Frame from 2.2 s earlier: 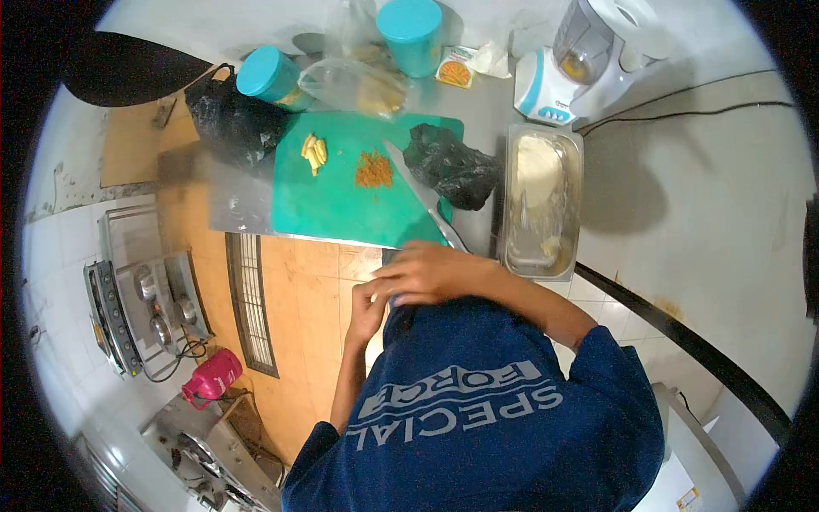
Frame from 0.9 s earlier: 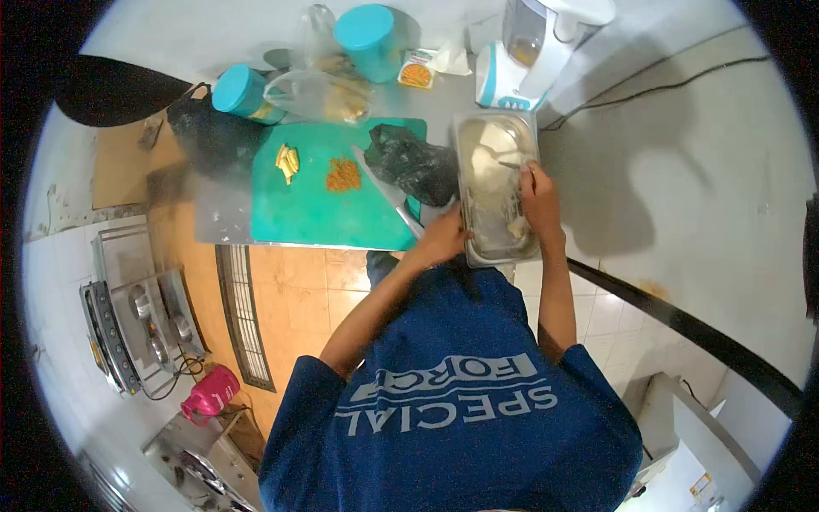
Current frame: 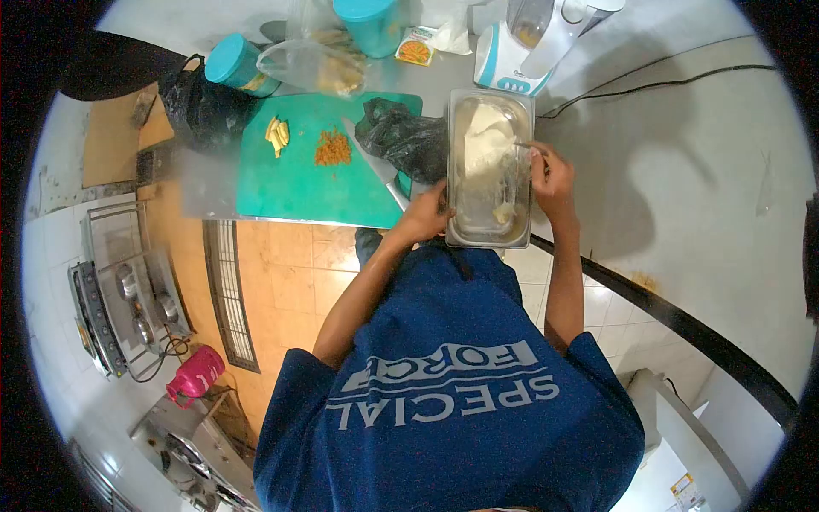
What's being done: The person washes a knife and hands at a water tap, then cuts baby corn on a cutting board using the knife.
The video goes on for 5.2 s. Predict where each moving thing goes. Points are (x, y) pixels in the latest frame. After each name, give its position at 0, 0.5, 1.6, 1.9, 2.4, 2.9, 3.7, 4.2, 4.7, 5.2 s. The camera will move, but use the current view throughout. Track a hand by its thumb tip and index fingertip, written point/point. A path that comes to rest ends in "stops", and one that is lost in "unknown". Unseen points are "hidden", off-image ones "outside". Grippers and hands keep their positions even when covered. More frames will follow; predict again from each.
metal spoon: (522, 145) (509, 142) (504, 152) (508, 116) (499, 153) (506, 132) (530, 126) (495, 134) (490, 120) (490, 120)
small black plastic bag: (403, 140) (403, 140) (403, 140) (403, 140) (403, 140) (403, 140) (403, 140) (403, 140) (400, 129) (404, 39)
left hand: (454, 213)/(451, 180) (451, 213)/(451, 179) (450, 212)/(449, 177) (449, 213)/(446, 178) (450, 212)/(447, 178) (448, 211)/(439, 168) (448, 213)/(437, 165) (449, 211)/(439, 164) (419, 166)/(402, 130) (361, 182)/(358, 170)
right hand: (536, 153)/(528, 147) (512, 144)/(510, 143) (510, 153)/(507, 158) (515, 113)/(504, 111) (503, 148)/(495, 147) (511, 129)/(503, 130) (540, 121)/(534, 119) (495, 128)/(489, 123) (413, 142)/(406, 117) (414, 49)/(427, 16)

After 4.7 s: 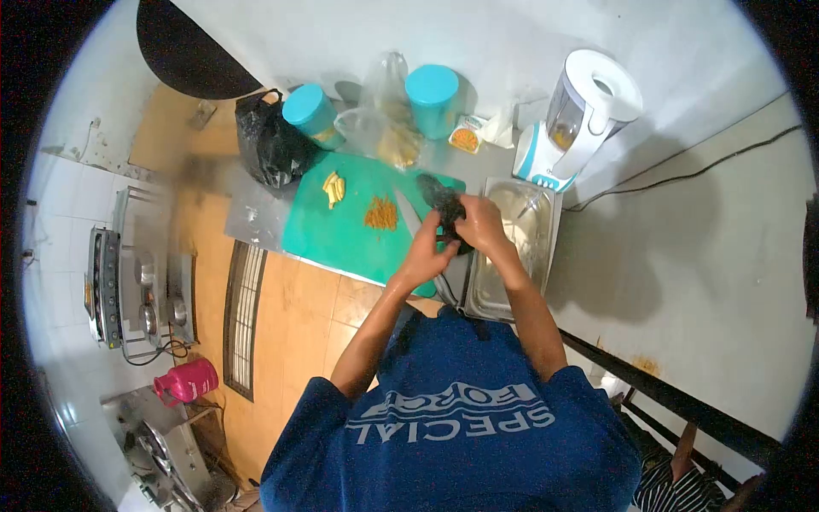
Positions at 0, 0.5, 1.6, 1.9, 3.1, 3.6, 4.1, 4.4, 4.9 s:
steel kitchen knife: (417, 233) (417, 233) (417, 244) (398, 248) (207, 222) (173, 178) (167, 150) (165, 137) (157, 109)
small black plastic bag: (444, 209) (460, 129) (453, 143) (453, 143) (453, 143) (453, 143) (453, 143) (453, 143) hidden
left hand: (457, 244)/(446, 210) (404, 249)/(403, 238) (436, 273)/(419, 282) (404, 274)/(415, 280) (209, 275)/(217, 267) (176, 222)/(183, 215) (163, 173)/(174, 175) (159, 158)/(172, 160) (154, 136)/(159, 130)
right hand: (454, 223)/(452, 199) (467, 142)/(482, 113) (453, 256)/(448, 236) (451, 256)/(446, 238) (201, 231)/(211, 226) (173, 183)/(178, 180) (176, 144)/(174, 145) (170, 134)/(174, 129) (156, 112)/(160, 108)

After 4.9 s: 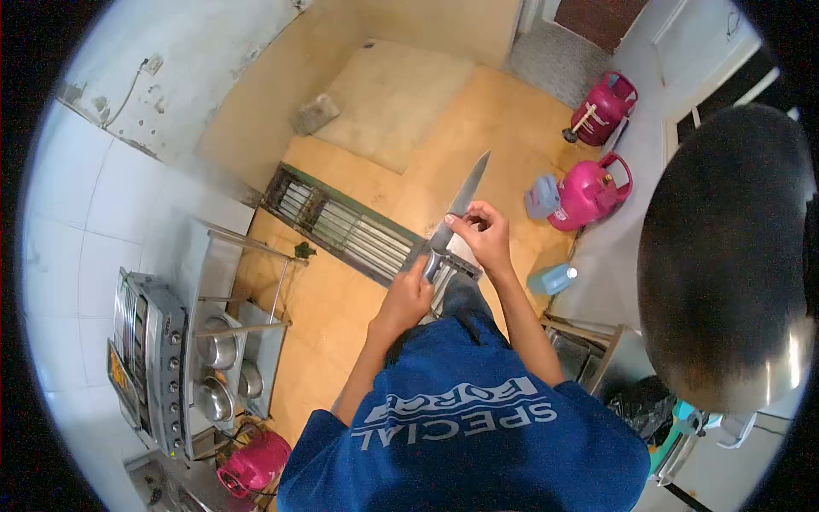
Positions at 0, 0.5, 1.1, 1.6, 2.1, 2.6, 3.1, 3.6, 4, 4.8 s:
steel kitchen knife: (453, 215) (426, 89) (379, 30) (332, 22) (329, 15) outside outside (300, 4) stops
left hand: (425, 281)/(428, 260) (408, 138)/(410, 123) (372, 65)/(370, 61) (334, 31)/(333, 31) (326, 30)/(318, 28) (328, 9)/(321, 5) (321, 7)/(315, 6) (296, 11)/(290, 13) stops
right hand: (445, 219)/(459, 217) (424, 79)/(433, 86) (378, 13)/(383, 24) (342, 4)/(340, 10) (332, 7)/(339, 6) outside outside outside (296, 11)/(294, 11) (306, 19)/(301, 19)

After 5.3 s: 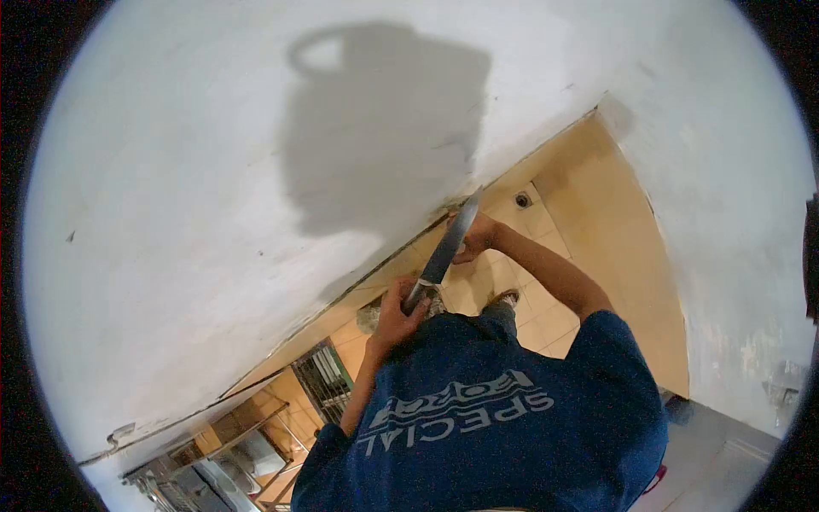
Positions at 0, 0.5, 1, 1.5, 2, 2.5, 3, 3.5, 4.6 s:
steel kitchen knife: (442, 256) (468, 273) (466, 287) (454, 282) (449, 276) (445, 267) (449, 269) (445, 268) (450, 253)
left hand: (426, 300)/(412, 281) (442, 306)/(434, 283) (442, 309)/(440, 288) (438, 310)/(430, 286) (437, 306)/(428, 286) (438, 297)/(428, 278) (442, 296)/(433, 281) (440, 300)/(430, 285) (439, 284)/(430, 268)
right hand: (455, 259)/(446, 243) (511, 270)/(504, 272) (439, 245)/(446, 239) (429, 240)/(449, 236) (445, 257)/(461, 238) (434, 234)/(450, 231) (453, 232)/(474, 242) (442, 214)/(468, 224) (471, 243)/(471, 234)

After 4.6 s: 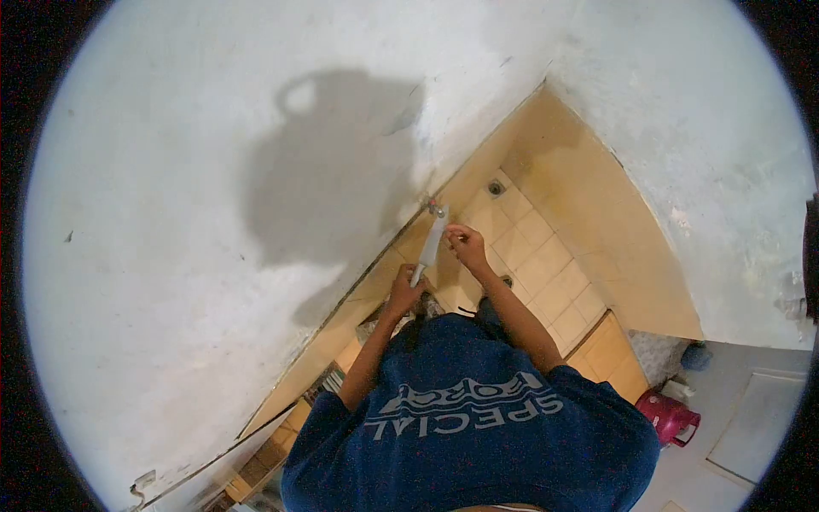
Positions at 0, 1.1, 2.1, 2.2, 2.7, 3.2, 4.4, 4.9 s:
steel kitchen knife: (430, 247) (429, 249) (438, 239) (435, 239) (435, 243) (439, 247) (442, 233) (437, 227)
right hand: (449, 232)/(447, 225) (444, 220)/(442, 222) (439, 232)/(439, 237) (437, 230)/(437, 235) (445, 215)/(443, 219) (485, 213)/(479, 219) (452, 209)/(452, 210) (432, 218)/(434, 220)

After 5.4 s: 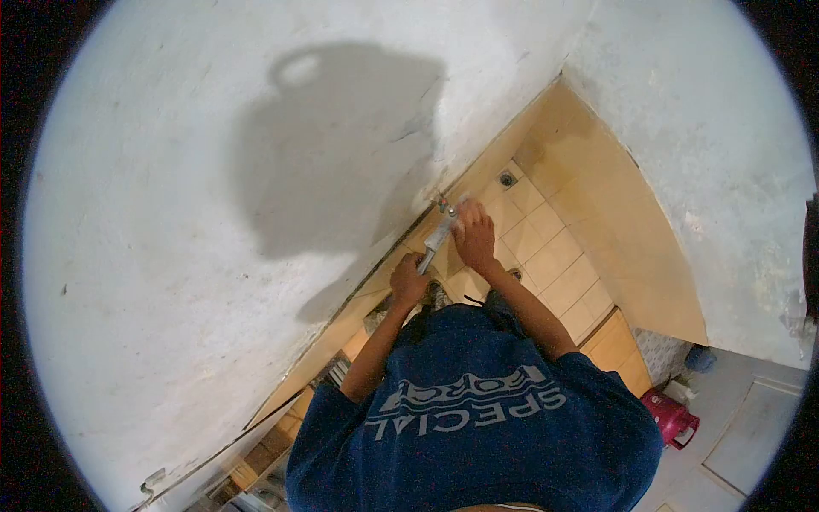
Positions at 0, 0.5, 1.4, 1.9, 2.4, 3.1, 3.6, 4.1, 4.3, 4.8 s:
left hand: (427, 271)/(420, 256) (429, 273)/(423, 256) (433, 269)/(427, 252) (435, 269)/(427, 255) (433, 251)/(449, 262) (431, 264)/(446, 277) (433, 268)/(442, 279) (429, 245)/(442, 261) (435, 244)/(446, 262) (437, 248)/(439, 254)
right hand: (459, 220)/(467, 202) (449, 241)/(451, 215) (454, 238)/(453, 214) (475, 216)/(486, 192) (446, 231)/(443, 230) (456, 214)/(455, 216) (470, 188)/(465, 193) (435, 233)/(434, 236) (454, 211)/(453, 217) (468, 207)/(472, 196)

